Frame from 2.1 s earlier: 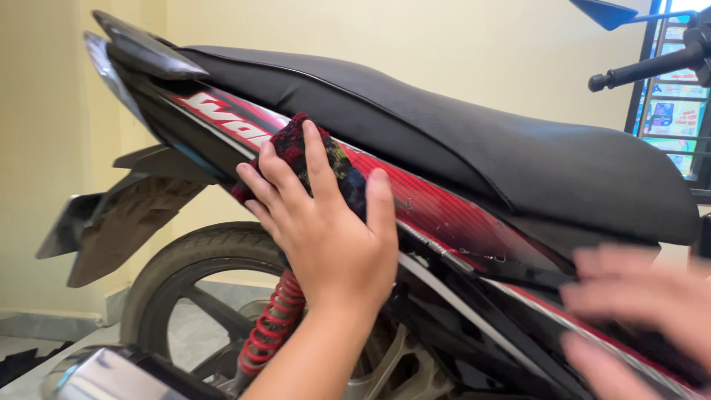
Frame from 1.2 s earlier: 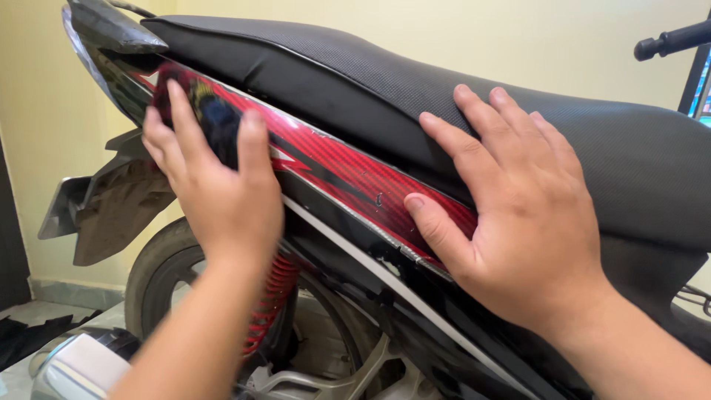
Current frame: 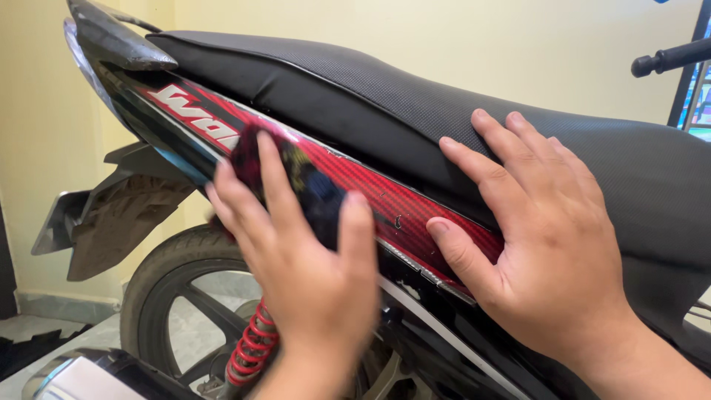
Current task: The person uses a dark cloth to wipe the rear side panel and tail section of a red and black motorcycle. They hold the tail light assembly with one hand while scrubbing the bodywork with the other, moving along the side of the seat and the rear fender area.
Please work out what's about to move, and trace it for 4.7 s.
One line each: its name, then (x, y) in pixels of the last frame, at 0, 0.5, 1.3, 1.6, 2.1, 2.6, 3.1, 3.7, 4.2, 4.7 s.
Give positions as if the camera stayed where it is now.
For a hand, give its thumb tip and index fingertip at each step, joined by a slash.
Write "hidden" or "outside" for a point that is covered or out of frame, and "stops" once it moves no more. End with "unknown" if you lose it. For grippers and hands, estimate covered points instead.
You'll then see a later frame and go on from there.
dark multicolored knitted cloth: (287, 189) (299, 169) (291, 203) (193, 118) (214, 124) (231, 164) (269, 214) (224, 204) (238, 158) (227, 121)
left hand: (356, 204)/(266, 147) (388, 215)/(344, 131) (362, 219)/(267, 171) (249, 129)/(186, 87) (270, 148)/(222, 94) (286, 178)/(217, 132) (335, 235)/(248, 185) (271, 211)/(199, 184) (294, 182)/(227, 118) (297, 147)/(251, 84)
right hand: (443, 230)/(451, 151) (443, 230)/(433, 181) (437, 230)/(432, 185) (408, 257)/(419, 199) (382, 260)/(408, 198) (401, 253)/(406, 201) (396, 249)/(404, 199) stops

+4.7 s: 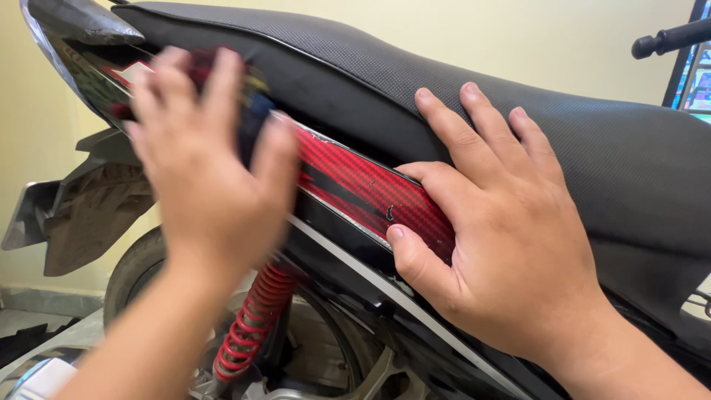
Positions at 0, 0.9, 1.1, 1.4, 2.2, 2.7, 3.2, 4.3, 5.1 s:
dark multicolored knitted cloth: (209, 102) (257, 172) (151, 104) (250, 179) (239, 175) (276, 190) (280, 221) (202, 117) (249, 155)
left hand: (288, 131)/(236, 61) (335, 204)/(258, 129) (204, 106)/(138, 68) (319, 198)/(241, 130) (310, 190)/(222, 133) (353, 214)/(266, 144) (356, 240)/(260, 183) (273, 160)/(262, 94) (332, 189)/(250, 115)

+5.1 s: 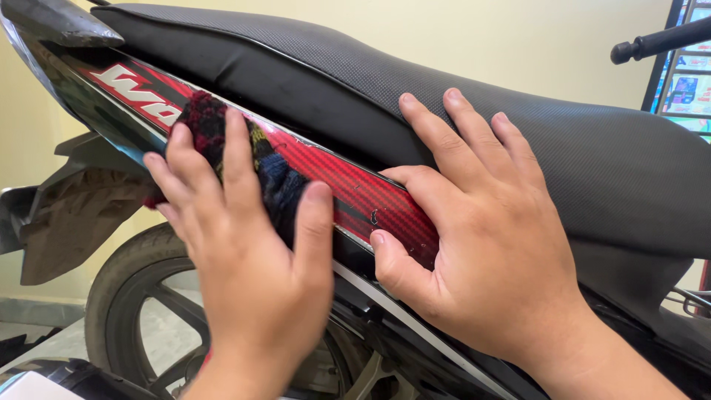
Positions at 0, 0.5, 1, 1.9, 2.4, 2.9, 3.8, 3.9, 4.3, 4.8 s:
dark multicolored knitted cloth: (235, 161) (231, 163) (193, 146) (202, 175) (211, 179) (190, 160) (225, 142) (140, 85) (207, 138) (155, 135)
left hand: (321, 194)/(236, 120) (297, 186)/(188, 121) (255, 173)/(155, 115) (262, 194)/(155, 149) (269, 198)/(167, 146) (244, 179)/(148, 135) (313, 188)/(259, 101) (210, 103)/(169, 49) (271, 177)/(203, 101) (199, 151)/(116, 103)

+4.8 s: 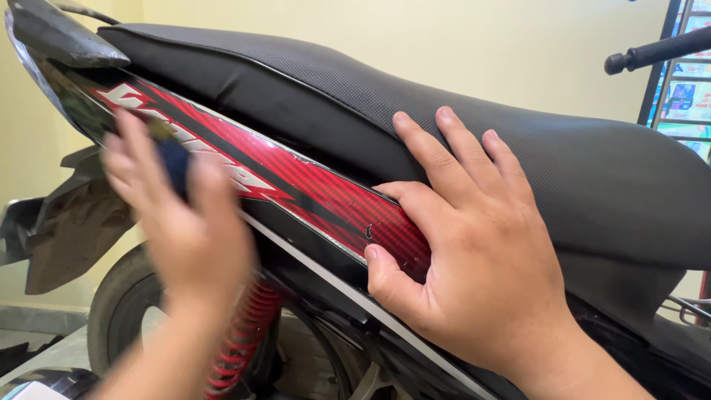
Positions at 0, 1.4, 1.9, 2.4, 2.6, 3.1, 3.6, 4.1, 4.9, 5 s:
dark multicolored knitted cloth: (159, 150) (216, 144) (140, 101) (116, 102) (215, 194) (223, 206) (237, 209) (223, 218) (124, 114) (201, 159)
left hand: (201, 165)/(122, 119) (312, 188)/(278, 110) (201, 108)/(134, 72) (162, 102)/(91, 78) (281, 204)/(188, 163) (281, 218)/(189, 178) (310, 231)/(209, 182) (270, 221)/(180, 180) (167, 113)/(95, 87) (261, 174)/(178, 117)

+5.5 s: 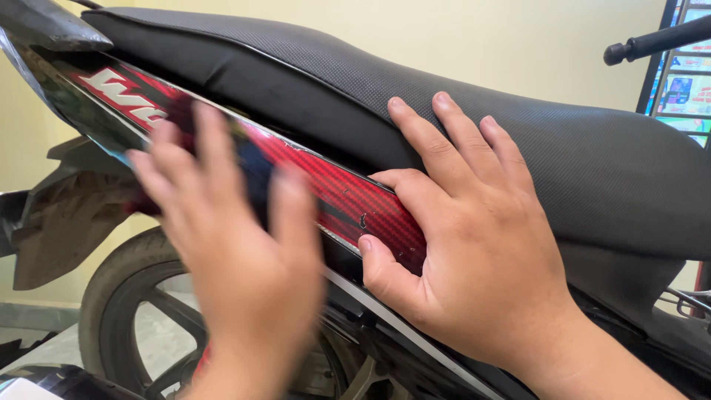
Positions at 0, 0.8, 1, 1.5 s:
dark multicolored knitted cloth: (217, 158) (125, 93) (237, 186) (244, 214)
left hand: (289, 180)/(203, 114) (203, 114)/(158, 60) (325, 220)/(235, 138) (324, 242)/(228, 176)

